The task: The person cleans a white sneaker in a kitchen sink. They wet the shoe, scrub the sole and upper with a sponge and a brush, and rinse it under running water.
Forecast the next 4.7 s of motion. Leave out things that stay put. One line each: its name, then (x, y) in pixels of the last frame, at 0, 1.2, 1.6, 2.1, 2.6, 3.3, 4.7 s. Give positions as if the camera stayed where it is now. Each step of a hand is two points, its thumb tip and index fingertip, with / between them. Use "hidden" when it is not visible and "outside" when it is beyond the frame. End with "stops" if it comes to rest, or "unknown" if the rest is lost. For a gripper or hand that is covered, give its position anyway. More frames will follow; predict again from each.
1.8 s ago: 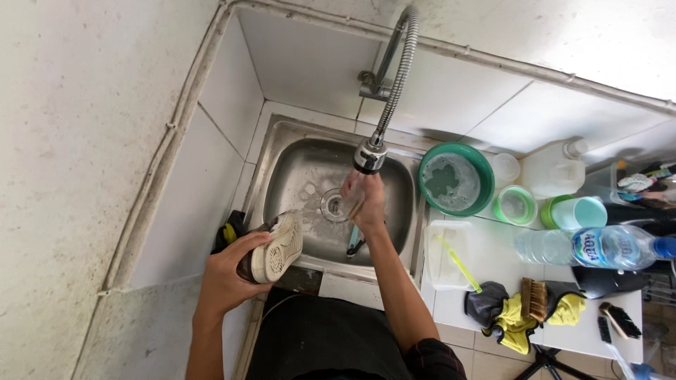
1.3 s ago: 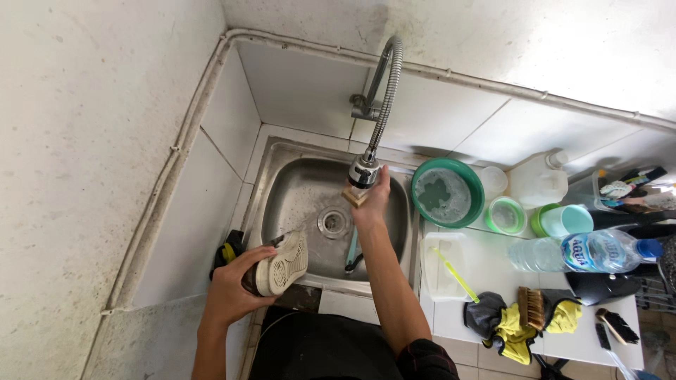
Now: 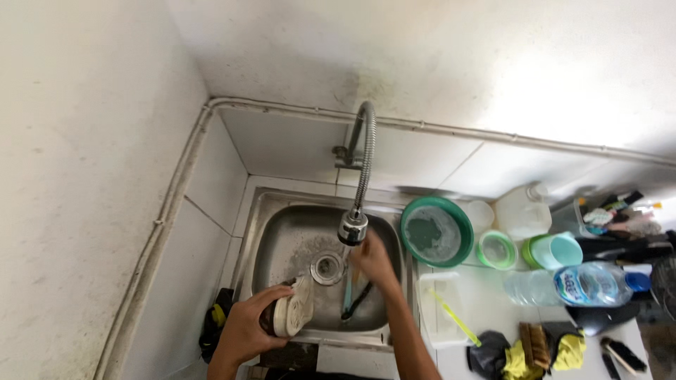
white-soled sneaker: (293, 307) (359, 286) (377, 284) (374, 286) (334, 307) (278, 362) outside
small wooden block brush: (356, 266) (435, 226) (425, 227) (426, 224) (416, 224) (264, 363) (285, 355)
left hand: (293, 345)/(293, 294) (361, 319)/(352, 276) (378, 313)/(367, 275) (373, 314)/(362, 277) (330, 338)/(318, 301) outside/(256, 367) outside/(250, 370)
right hand: (352, 253)/(351, 238) (430, 239)/(441, 222) (412, 240)/(424, 219) (419, 233)/(433, 218) (410, 233)/(421, 212) outside/(254, 355) (276, 368)/(280, 349)

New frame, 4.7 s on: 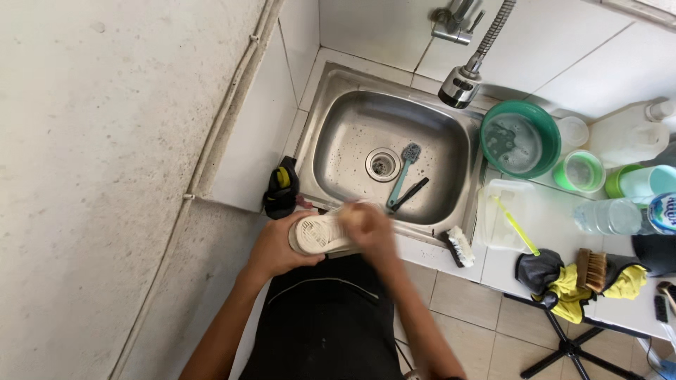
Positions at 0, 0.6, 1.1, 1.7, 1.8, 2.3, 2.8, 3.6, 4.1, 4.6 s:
white-soled sneaker: (327, 230) (342, 227) (340, 229) (326, 229) (326, 227) (319, 223) (315, 223) (323, 217) (316, 230) (323, 221)
small wooden block brush: (351, 216) (302, 247) (316, 248) (355, 219) (374, 214) (355, 204) (349, 204) (308, 234) (346, 211) (292, 241)
left hand: (324, 264)/(318, 220) (319, 262)/(319, 221) (328, 274)/(324, 224) (313, 267)/(311, 220) (313, 269)/(311, 219) (308, 263)/(304, 214) (307, 263)/(300, 215) (312, 264)/(304, 215) (313, 269)/(303, 219) (307, 266)/(297, 232)
right hand: (341, 225)/(346, 211) (288, 260)/(295, 237) (303, 266)/(309, 239) (345, 228)/(353, 218) (359, 219)/(369, 209) (338, 213)/(348, 203) (340, 210)/(348, 202) (295, 248)/(301, 227) (333, 218)/(341, 202) (280, 258)/(285, 237)

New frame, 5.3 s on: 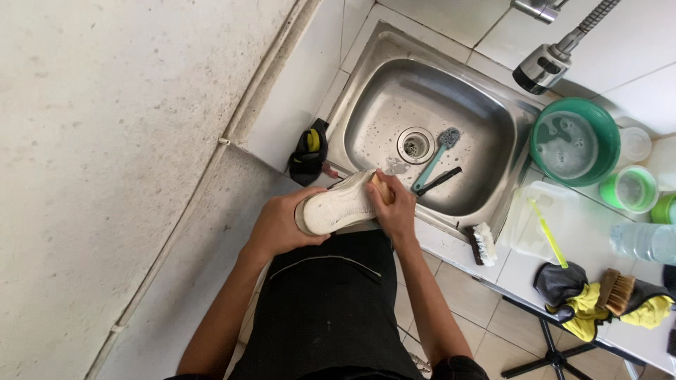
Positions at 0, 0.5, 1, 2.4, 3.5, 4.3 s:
small wooden block brush: (380, 189) (385, 192) (390, 186) (319, 213) (307, 236) (315, 228)
left hand: (328, 245)/(328, 192) (328, 246)/(327, 192) (328, 243)/(327, 191) (323, 245)/(318, 194) (321, 249)/(313, 200) (315, 249)/(308, 200)
right hand: (368, 190)/(377, 181) (367, 194)/(377, 185) (374, 184)/(384, 181) (308, 229)/(321, 209) (303, 248)/(317, 246) (310, 247)/(305, 220)

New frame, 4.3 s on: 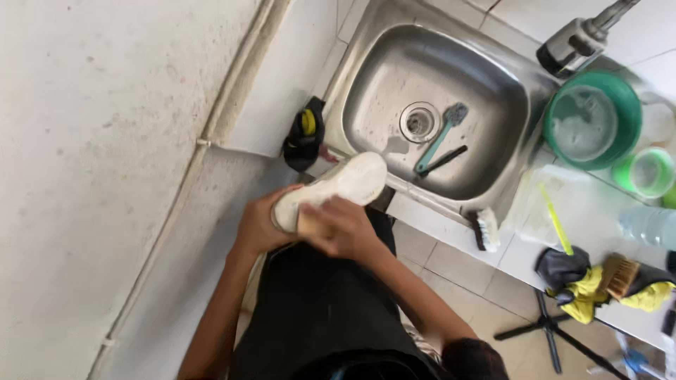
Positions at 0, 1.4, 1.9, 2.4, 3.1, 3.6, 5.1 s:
white-soled sneaker: (332, 190) (329, 198) (336, 192) (336, 189) (336, 189) (330, 192) (468, 166)
small wooden block brush: (312, 221) (363, 169) (323, 185) (324, 196) (322, 201) (353, 193) (406, 150)
thin black brush: (443, 160) (443, 160) (443, 160) (443, 160) (443, 160) (443, 160) (573, 129)
left hand: (313, 242)/(303, 191) (325, 235)/(317, 182) (324, 239)/(317, 186) (323, 239)/(315, 184) (318, 243)/(305, 190) (319, 242)/(297, 197) (453, 200)/(453, 154)
right hand: (306, 240)/(301, 213) (355, 174)/(361, 166) (303, 197)/(313, 172) (316, 209)/(328, 200) (316, 211)/(326, 197) (346, 207)/(354, 192) (557, 152)/(566, 139)

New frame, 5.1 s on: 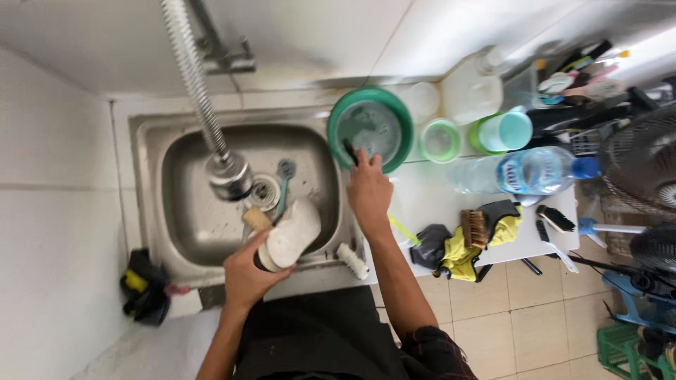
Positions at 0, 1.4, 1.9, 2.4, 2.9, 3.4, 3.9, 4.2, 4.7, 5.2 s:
white-soled sneaker: (289, 234) (195, 342) (180, 357) (174, 368) (177, 373) (182, 373) (187, 363) (184, 371) (187, 368) (181, 367)
thin black brush: (352, 154) (209, 326) (218, 330) (227, 348) (239, 332) (221, 329) outside (228, 326) (238, 268) (236, 282)
left hand: (293, 272)/(271, 234) outside/(180, 350) outside/(161, 368) outside outside outside outside outside outside outside
right hand: (356, 175)/(357, 160) (196, 327)/(207, 333) (212, 326)/(221, 340) (212, 346)/(225, 357) (226, 327)/(234, 336) (213, 316)/(221, 328) outside (218, 325)/(232, 331) (227, 270)/(233, 273) (226, 282)/(240, 285)

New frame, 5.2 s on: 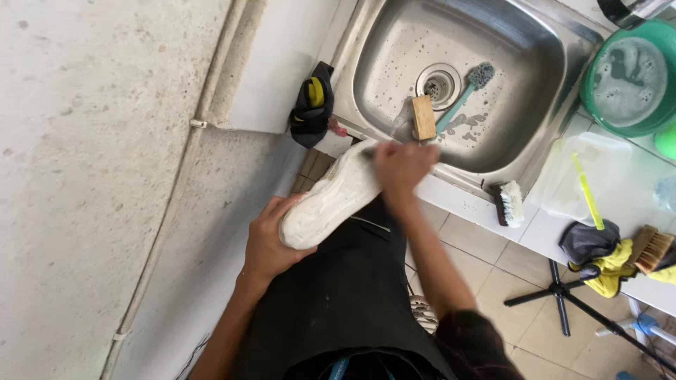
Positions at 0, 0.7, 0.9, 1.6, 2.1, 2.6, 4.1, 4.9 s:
thin black brush: (401, 154) (421, 163) (391, 214) (402, 200) (413, 150) (408, 145) (397, 164) (389, 167)
left hand: (319, 251)/(305, 198) (324, 253)/(305, 197) (328, 251)/(305, 196) (321, 247)/(297, 195) (311, 245)/(291, 194) (315, 248)/(291, 198) (316, 240)/(301, 193) (317, 233)/(306, 181)
right hand: (386, 150)/(396, 160) (400, 158)/(401, 171) (366, 208)/(366, 226) (383, 189)/(385, 208) (403, 143)/(401, 159) (394, 138)/(393, 155) (379, 162)/(384, 183) (373, 162)/(377, 180)

